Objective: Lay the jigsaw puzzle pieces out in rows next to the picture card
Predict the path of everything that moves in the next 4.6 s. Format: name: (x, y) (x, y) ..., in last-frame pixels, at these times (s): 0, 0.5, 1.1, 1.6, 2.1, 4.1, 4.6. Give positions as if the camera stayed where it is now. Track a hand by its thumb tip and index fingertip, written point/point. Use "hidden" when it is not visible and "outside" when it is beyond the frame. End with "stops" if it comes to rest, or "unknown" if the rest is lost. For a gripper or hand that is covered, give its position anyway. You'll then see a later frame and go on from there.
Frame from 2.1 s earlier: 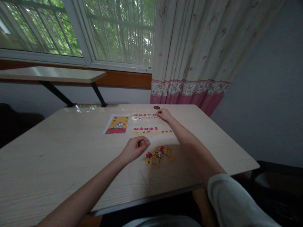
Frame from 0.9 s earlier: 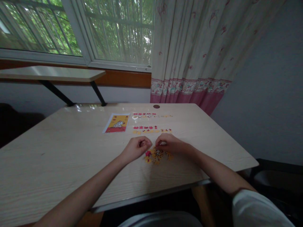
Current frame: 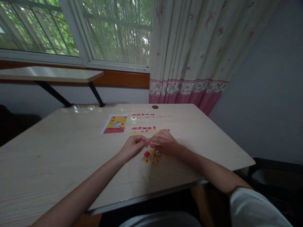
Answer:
red jigsaw piece: (149, 143) (152, 138) (163, 125) (158, 127) stops
red jigsaw piece: (159, 147) (159, 147) (159, 147) (159, 147) (159, 147) (150, 140) (149, 140)
right hand: (151, 146)/(150, 142) (154, 142)/(153, 136) (164, 128)/(164, 123) (159, 129)/(159, 127) (159, 136)/(158, 134) (150, 143)/(148, 139) (151, 145)/(150, 139)

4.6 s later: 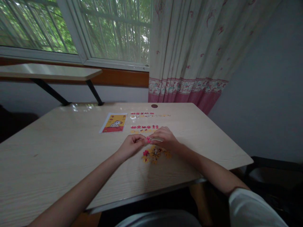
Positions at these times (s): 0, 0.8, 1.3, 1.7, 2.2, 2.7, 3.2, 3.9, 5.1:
red jigsaw piece: (148, 139) (163, 121) (161, 126) stops
red jigsaw piece: (146, 153) (147, 152) (147, 152) (146, 152) (146, 137) (147, 136) (160, 126) (166, 126) (164, 126)
left hand: (147, 141)/(148, 143) (146, 153)/(146, 152) (146, 153)/(146, 153) (148, 152)/(146, 153) (146, 137)/(143, 137) (147, 137)/(145, 139) (145, 148)/(145, 149) (144, 150)/(144, 149) (142, 150)/(142, 151)
right hand: (150, 144)/(149, 138) (164, 125)/(164, 122) (161, 127)/(162, 126) (162, 125)/(162, 125) (148, 141)/(150, 138) (149, 138)/(150, 138) (163, 126)/(161, 125) (167, 126)/(167, 126) (167, 127)/(167, 127)

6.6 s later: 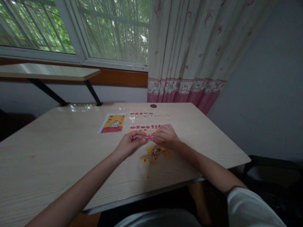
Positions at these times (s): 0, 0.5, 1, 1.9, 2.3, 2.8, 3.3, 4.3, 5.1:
red jigsaw piece: (149, 137) (163, 124) (167, 125) stops
yellow patterned jigsaw piece: hidden (149, 149) (147, 149) (143, 140) (146, 139) (147, 138) (148, 138) (170, 115) (173, 115)
yellow jigsaw piece: hidden hidden hidden hidden hidden hidden hidden (147, 150) (146, 143)
left hand: (146, 140)/(146, 137) (145, 149)/(149, 149) (145, 149)/(148, 147) (145, 142)/(146, 141) (146, 140)/(144, 138) (147, 140)/(146, 135) (145, 139)/(144, 139) (146, 151)/(148, 152) (144, 145)/(147, 144)
right hand: (153, 139)/(152, 136) (166, 126)/(165, 122) (169, 126)/(169, 125) (163, 129)/(162, 128) (150, 142)/(149, 136) (147, 144)/(151, 141) (152, 139)/(152, 139) (173, 116)/(173, 116) (175, 115)/(175, 115)

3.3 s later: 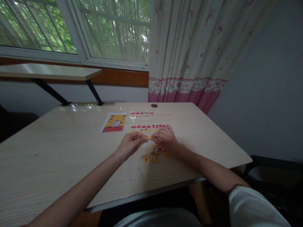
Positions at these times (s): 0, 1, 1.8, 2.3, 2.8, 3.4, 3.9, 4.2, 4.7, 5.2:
yellow patterned jigsaw piece: (149, 137) (171, 115) stops
yellow jigsaw piece: hidden (148, 149) (146, 143) (145, 142) (147, 142) (161, 121) (145, 121) (134, 118) (133, 120) (133, 121)
left hand: (146, 138)/(145, 138) (147, 151)/(149, 151) (145, 144)/(148, 143) (145, 141)/(146, 137) (147, 142)/(147, 137) (146, 144)/(147, 146) (147, 158)/(146, 153) (147, 160)/(145, 154) (146, 165)/(145, 154) (145, 162)/(148, 156)
right hand: (152, 139)/(153, 138) (174, 116)/(174, 116) (176, 115)/(176, 115) (160, 130)/(158, 130) (149, 143)/(149, 142) (165, 122)/(165, 122) (148, 120)/(147, 120) (138, 118)/(138, 118) (138, 118)/(138, 118) (152, 133)/(151, 134)

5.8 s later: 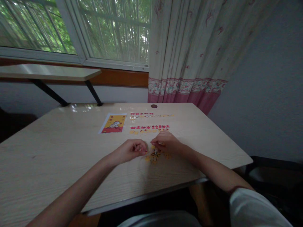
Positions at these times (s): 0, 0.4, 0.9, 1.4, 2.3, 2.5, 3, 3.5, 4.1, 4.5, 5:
yellow jigsaw piece with a red spot: (143, 151) (146, 141) (151, 136) (160, 127) (173, 130) (172, 130) stops
yellow jigsaw piece: (148, 158) (148, 158) (148, 158) (148, 158) (148, 158) (148, 158) (145, 155) (150, 146) (159, 134) (169, 126) (175, 130)
left hand: (146, 152)/(146, 152) (147, 141)/(143, 141) (147, 141)/(145, 139) (146, 147)/(146, 149) (147, 161)/(150, 158) (147, 161)/(148, 159) (146, 158)/(144, 158) (148, 145)/(148, 145) (148, 145)/(150, 142) (147, 153)/(154, 149) (146, 149)/(148, 148)
right hand: (154, 144)/(153, 144) (149, 145)/(149, 139) (152, 141)/(151, 136) (161, 129)/(160, 124) (174, 132)/(173, 129) (174, 132)/(172, 129) (172, 131)/(170, 129) (155, 147)/(154, 146) (163, 135)/(162, 136) (173, 127)/(171, 126) (178, 129)/(178, 130)

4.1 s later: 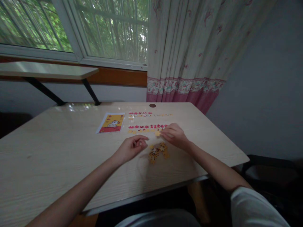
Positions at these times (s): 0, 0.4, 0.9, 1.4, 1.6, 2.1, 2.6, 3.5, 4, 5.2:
yellow jigsaw piece: (158, 134) (168, 125) (174, 129) stops
yellow jigsaw piece: (152, 146) (152, 147) (146, 146) (145, 147) (145, 147) (146, 147) (148, 147) (172, 118) (172, 118) (139, 118)
left hand: (146, 144)/(149, 141) (146, 152)/(152, 148) (144, 149)/(147, 147) (145, 149)/(147, 146) (146, 149)/(147, 147) (146, 149)/(147, 146) (146, 148)/(146, 149) (145, 147)/(146, 148) (143, 149)/(146, 152) (143, 149)/(145, 151)
right hand: (162, 135)/(161, 135) (171, 126)/(169, 126) (177, 128)/(176, 129) (176, 129)/(175, 129) (174, 127)/(173, 128) (152, 146)/(152, 145) (151, 148)/(151, 148) (175, 120)/(174, 120) (175, 120)/(175, 120) (141, 117)/(140, 118)

